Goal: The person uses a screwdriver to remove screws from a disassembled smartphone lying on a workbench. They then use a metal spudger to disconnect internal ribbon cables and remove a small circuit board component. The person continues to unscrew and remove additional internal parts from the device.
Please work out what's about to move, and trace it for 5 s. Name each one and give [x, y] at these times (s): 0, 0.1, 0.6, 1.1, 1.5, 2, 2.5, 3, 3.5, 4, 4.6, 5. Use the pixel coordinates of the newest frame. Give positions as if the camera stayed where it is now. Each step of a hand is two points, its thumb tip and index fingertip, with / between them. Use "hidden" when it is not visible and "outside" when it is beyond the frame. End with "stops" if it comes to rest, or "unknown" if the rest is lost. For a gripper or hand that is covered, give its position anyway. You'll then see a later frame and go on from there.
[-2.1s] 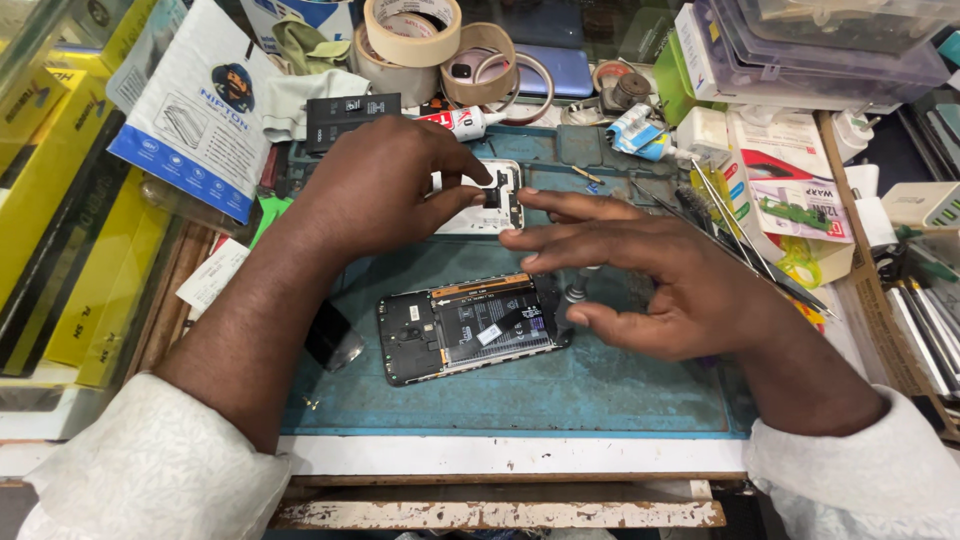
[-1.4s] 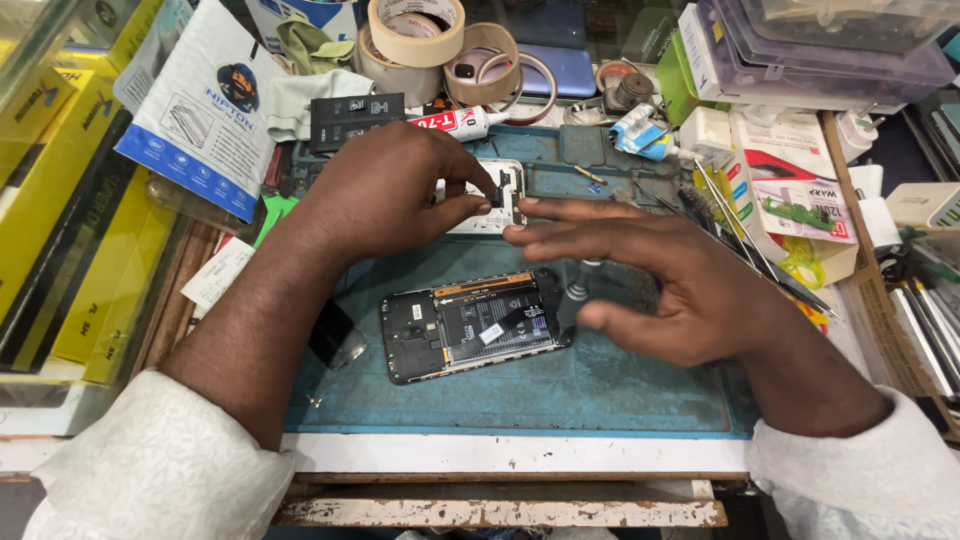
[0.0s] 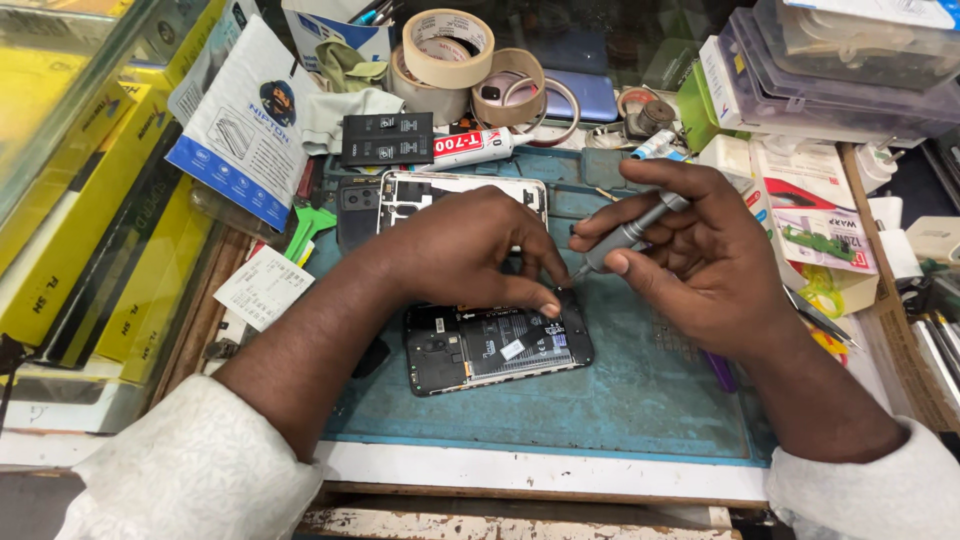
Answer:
gray precision screwdriver: [630, 234] [627, 233] [638, 238] [633, 266] [623, 300] [628, 316] [643, 326] [627, 326] [627, 304] [626, 298] [627, 305] [622, 298]
left hand: [550, 318]/[555, 287] [557, 310]/[555, 291] [520, 237]/[515, 225] [507, 214]/[507, 205] [508, 223]/[504, 210] [509, 229]/[508, 218] [510, 231]/[511, 221] [506, 232]/[512, 219] [503, 231]/[510, 215] [506, 233]/[510, 217] [532, 317]/[540, 276] [524, 291]/[531, 260]
right hand: [615, 261]/[629, 167] [613, 262]/[629, 171] [617, 261]/[631, 170] [603, 300]/[595, 222] [596, 340]/[576, 277] [606, 364]/[606, 303] [635, 359]/[597, 333] [626, 364]/[575, 314] [629, 331]/[571, 276] [613, 321]/[572, 259] [648, 319]/[572, 277] [624, 331]/[575, 247]

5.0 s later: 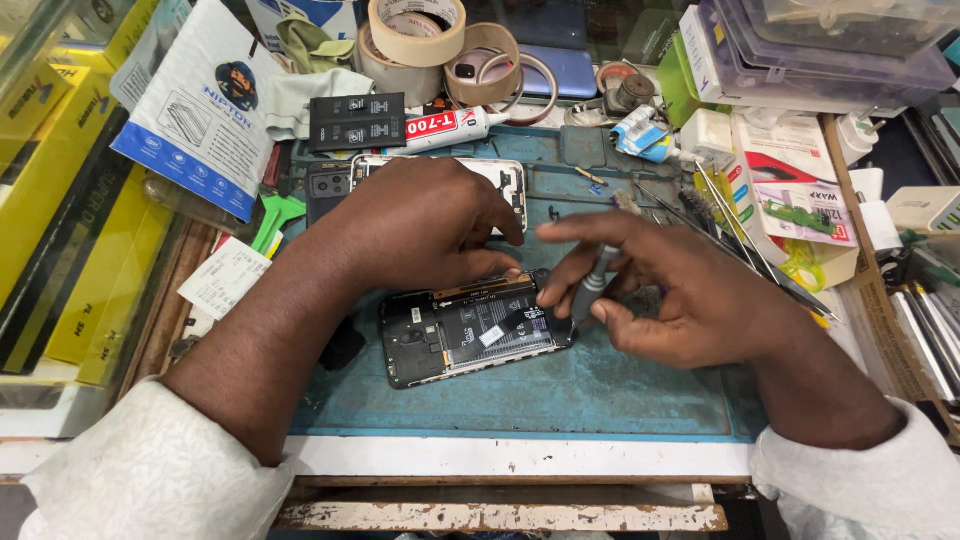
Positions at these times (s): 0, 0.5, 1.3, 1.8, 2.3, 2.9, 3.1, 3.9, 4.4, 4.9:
opened smartphone with exposed battery: [477, 330] [477, 330] [477, 330] [477, 330] [500, 322] [486, 336] [497, 327] stops
gray precision screwdriver: [594, 282] [608, 228] [638, 198] [633, 202] [632, 291] stops
thin metal spudger: hidden hidden hidden hidden hidden hidden [682, 210] [598, 292] [587, 326] [584, 311]
left hand: [499, 277]/[506, 244] [536, 299]/[535, 284] [493, 193]/[478, 184] [511, 393]/[465, 286] [504, 379]/[501, 274] [514, 351]/[518, 271] [512, 382]/[523, 270] [489, 375]/[529, 276] [493, 376]/[529, 281] [499, 383]/[533, 277]
right hand: [600, 315]/[548, 229] [596, 257]/[605, 157] [619, 218]/[647, 116] [622, 236]/[593, 145] [587, 275]/[587, 216] [692, 206]/[706, 191] [674, 215]/[684, 203] [618, 305]/[599, 285] [601, 337]/[585, 326] [604, 321]/[590, 303]

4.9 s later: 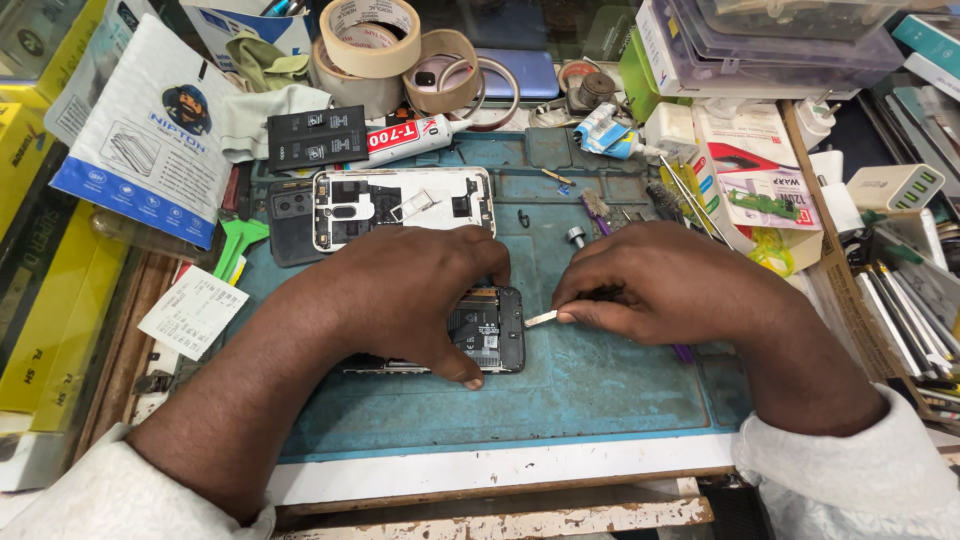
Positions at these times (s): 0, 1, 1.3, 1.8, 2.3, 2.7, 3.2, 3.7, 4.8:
opened smartphone with exposed battery: [468, 332] [468, 330] [453, 353] [422, 334] stops
thin metal spudger: [552, 315] [543, 318] [544, 317] [555, 253] hidden hidden hidden hidden hidden
small black phone speaker module: [511, 330] [511, 330] [513, 326] [499, 290] [516, 240] [533, 239] [544, 238] [554, 254] [542, 233]
left hand: [470, 395]/[499, 285] [481, 395]/[498, 287] [492, 364]/[500, 286] [502, 245]/[483, 249] [499, 211]/[499, 215] [500, 240]/[503, 236] [460, 269]/[463, 248] [462, 275]/[460, 251] [445, 196]/[430, 191]
right hand: [572, 323]/[558, 306] [559, 328]/[551, 313] [561, 329]/[556, 313] [570, 268]/[570, 254] [551, 267]/[557, 228] [555, 266]/[562, 242] [558, 255]/[565, 233] [571, 254]/[554, 225] [568, 249]/[564, 223]

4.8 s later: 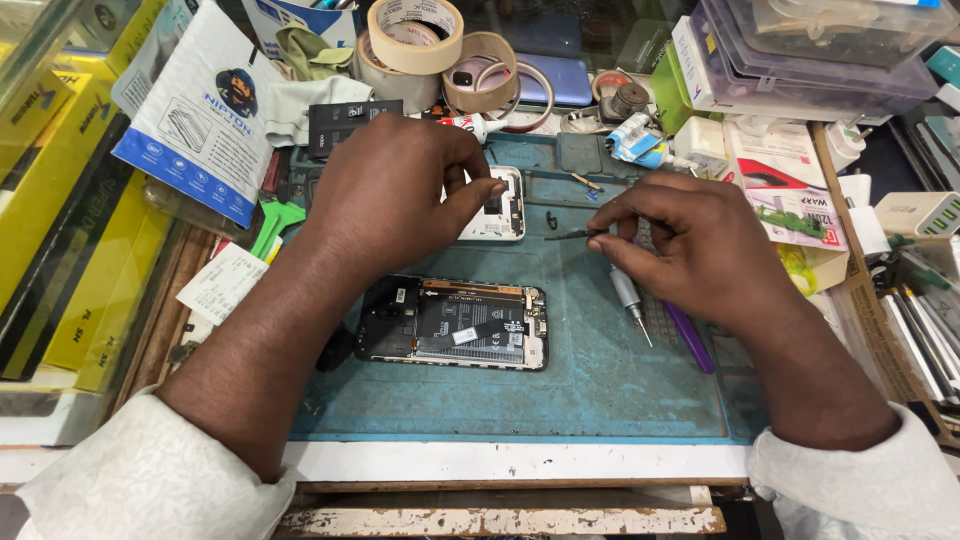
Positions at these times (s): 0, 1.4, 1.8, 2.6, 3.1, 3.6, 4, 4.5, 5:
thin metal spudger: hidden [700, 223] [775, 165] [681, 281] [663, 311] [650, 327] [646, 324] [646, 319] [645, 315]
small black phone speaker module: [574, 234] [564, 251] stops
left hand: [488, 190]/[473, 186] [492, 365]/[507, 278] [494, 380]/[514, 282] [472, 382]/[503, 283] [473, 374]/[501, 276] [477, 365]/[497, 272] [482, 329]/[484, 272] [463, 283]/[461, 276] [460, 296]/[455, 278]
right hand: [602, 250]/[600, 224] [717, 166]/[696, 128] [676, 167]/[658, 159] [583, 275]/[567, 271] [574, 330]/[573, 322] [564, 336]/[561, 328] [562, 332]/[556, 324] [560, 319]/[559, 312] [564, 316]/[558, 306]

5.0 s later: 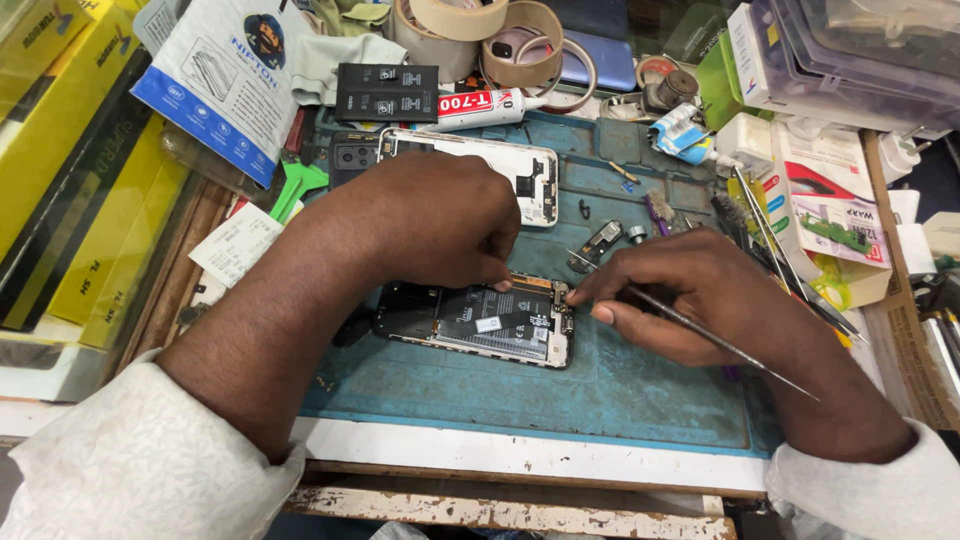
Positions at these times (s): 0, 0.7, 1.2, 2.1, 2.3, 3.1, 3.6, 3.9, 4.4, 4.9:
opened smartphone with exposed battery: [473, 316] [474, 317] [476, 317] [478, 319] [477, 317] [478, 320] [480, 315] [482, 316] [490, 325] [505, 323]
thin metal spudger: [691, 324] [697, 322] [697, 325] [695, 327] [696, 328] [694, 324] [675, 322] [675, 323] [670, 323] [684, 319]
left hand: [490, 284]/[485, 264] [493, 287]/[487, 264] [492, 292]/[484, 266] [497, 293]/[499, 266] [506, 291]/[510, 262] [524, 278]/[554, 279] [464, 267]/[481, 264] [477, 273]/[496, 267] [512, 326]/[523, 285] [512, 373]/[577, 298]
right hand: [601, 316]/[594, 305] [604, 308]/[601, 300] [606, 311]/[604, 304] [607, 310]/[605, 300] [609, 312]/[609, 301] [610, 309]/[607, 295] [602, 317]/[607, 298] [602, 323]/[608, 303] [602, 326]/[601, 297] [610, 311]/[607, 290]

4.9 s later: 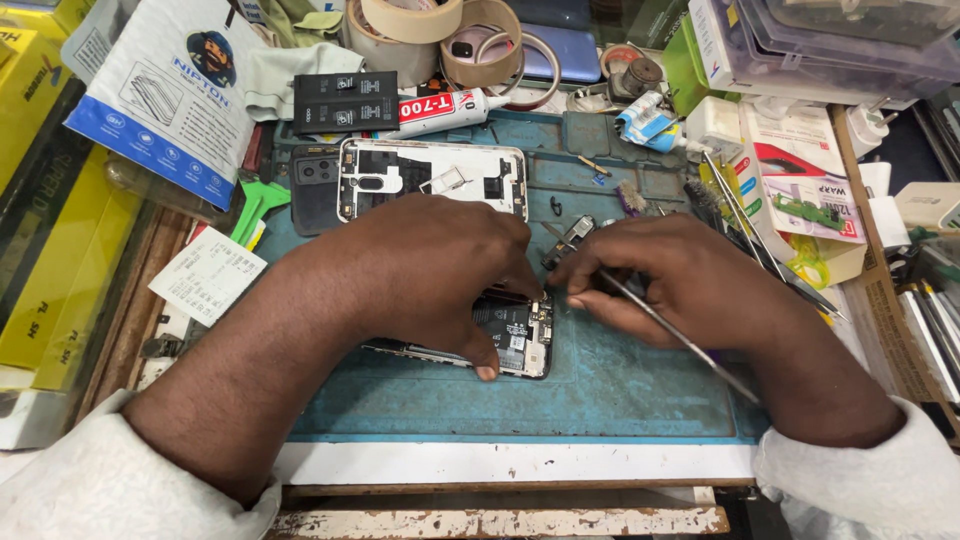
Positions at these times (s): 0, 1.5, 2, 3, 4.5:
opened smartphone with exposed battery: [473, 330] [477, 314] [480, 307] [481, 311] [521, 328]
gray precision screwdriver: [604, 228] [604, 228] [604, 228] [604, 228] [609, 185]
thin metal spudger: [651, 312] [684, 280] [700, 158] hidden hidden
left hand: [481, 381]/[544, 298] [490, 368]/[538, 270] [484, 370]/[523, 261] [465, 364]/[521, 261] [442, 294]/[436, 271]
right hand: [578, 309]/[574, 288] [602, 259]/[573, 240] [660, 179]/[659, 202] [657, 262]/[680, 248] [599, 204]/[608, 118]

